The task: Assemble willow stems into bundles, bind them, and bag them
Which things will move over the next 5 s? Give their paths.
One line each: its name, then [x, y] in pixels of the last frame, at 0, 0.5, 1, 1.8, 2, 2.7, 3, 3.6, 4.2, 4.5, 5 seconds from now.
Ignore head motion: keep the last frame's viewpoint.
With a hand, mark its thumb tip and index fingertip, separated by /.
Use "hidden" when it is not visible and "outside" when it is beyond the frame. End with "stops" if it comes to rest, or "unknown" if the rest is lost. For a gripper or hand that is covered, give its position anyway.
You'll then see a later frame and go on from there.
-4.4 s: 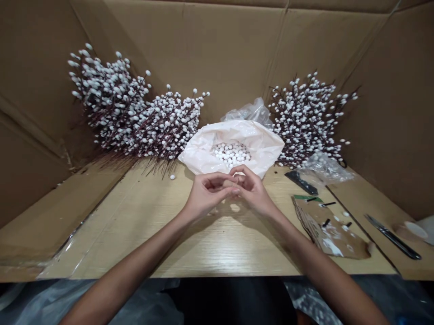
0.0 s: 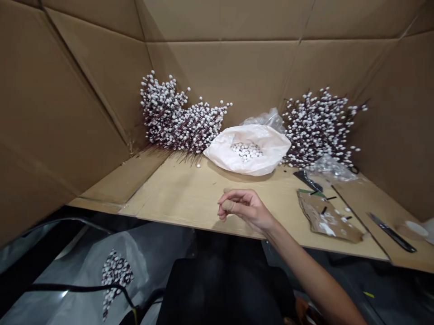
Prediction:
right hand: [224, 205]/[221, 204] [239, 187]/[233, 175] [257, 180]/[242, 161] [259, 170]/[250, 161] [251, 165]/[249, 165] [232, 185]/[224, 178] unknown

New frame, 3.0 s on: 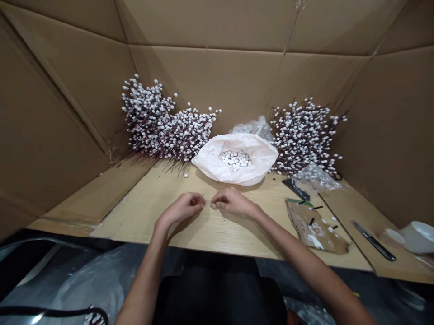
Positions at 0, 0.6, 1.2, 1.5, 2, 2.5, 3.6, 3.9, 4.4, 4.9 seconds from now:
left hand: [207, 207]/[208, 208] [209, 216]/[204, 213] [221, 196]/[216, 192] [224, 194]/[219, 188] [225, 195]/[219, 188] [221, 193]/[217, 189] [225, 191]/[231, 176] [231, 194]/[237, 185] [226, 197]/[230, 200] [217, 193]/[211, 187]

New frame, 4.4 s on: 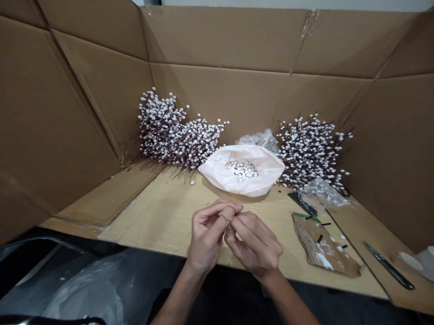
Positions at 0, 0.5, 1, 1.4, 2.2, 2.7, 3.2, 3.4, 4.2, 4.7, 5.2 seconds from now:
left hand: [238, 208]/[240, 211] [227, 203]/[222, 197] [221, 218]/[222, 226] [226, 224]/[227, 242] [223, 224]/[228, 237] [223, 225]/[226, 242] [218, 225]/[233, 214] [211, 216]/[226, 208] [219, 224]/[234, 201] [226, 222]/[235, 228] [210, 213]/[215, 213]
right hand: [229, 227]/[223, 220] [235, 230]/[228, 220] [233, 228]/[224, 222] [234, 233]/[236, 228] [234, 231]/[223, 232] [238, 232]/[234, 245] [228, 247]/[225, 257] [225, 258]/[215, 260] [223, 239]/[214, 237] [219, 248]/[209, 238] [227, 247]/[216, 244]

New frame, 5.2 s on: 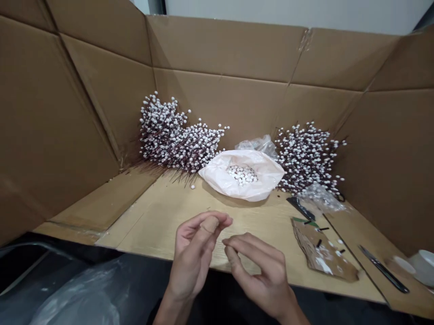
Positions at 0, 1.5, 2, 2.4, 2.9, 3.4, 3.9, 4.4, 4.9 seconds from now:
bunch of white-budded willow stems: hidden hidden hidden hidden [169, 120] [181, 96] [206, 86] [203, 71] [205, 69]
left hand: [218, 218]/[222, 218] [134, 137]/[104, 134] [39, 135]/[57, 133] unknown

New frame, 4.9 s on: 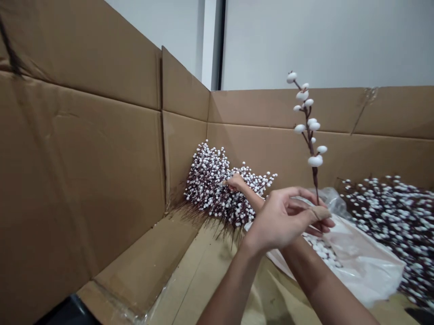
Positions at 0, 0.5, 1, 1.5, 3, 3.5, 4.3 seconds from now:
bunch of white-budded willow stems: [310, 140] [275, 129] [226, 131] [243, 139] [317, 148] [319, 147] [308, 147]
left hand: [346, 211]/[325, 210] [296, 191]/[287, 190] [255, 177]/[244, 176] [265, 185]/[253, 184] [326, 218]/[320, 206] [323, 222]/[322, 213] [320, 225]/[314, 214]
right hand: [339, 189]/[290, 163] [249, 172]/[241, 171] [253, 165]/[249, 167] [260, 166]/[262, 164] [311, 193]/[301, 200] [312, 198]/[300, 197] [300, 198]/[295, 203]

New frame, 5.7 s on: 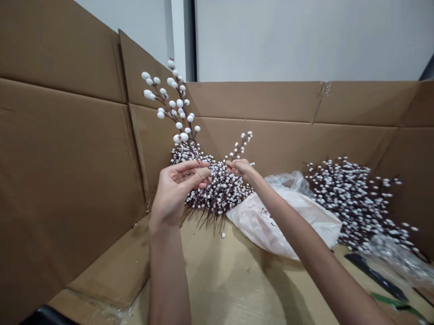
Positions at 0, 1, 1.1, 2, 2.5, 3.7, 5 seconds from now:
bunch of white-budded willow stems: [180, 119] [287, 140] [289, 140] [288, 145] [292, 148] [220, 125] [185, 115]
left hand: [216, 171]/[210, 166] [294, 201]/[287, 193] [294, 201]/[287, 193] [298, 207]/[293, 199] [301, 213]/[298, 202] [243, 182]/[238, 179] [216, 180]/[213, 176]

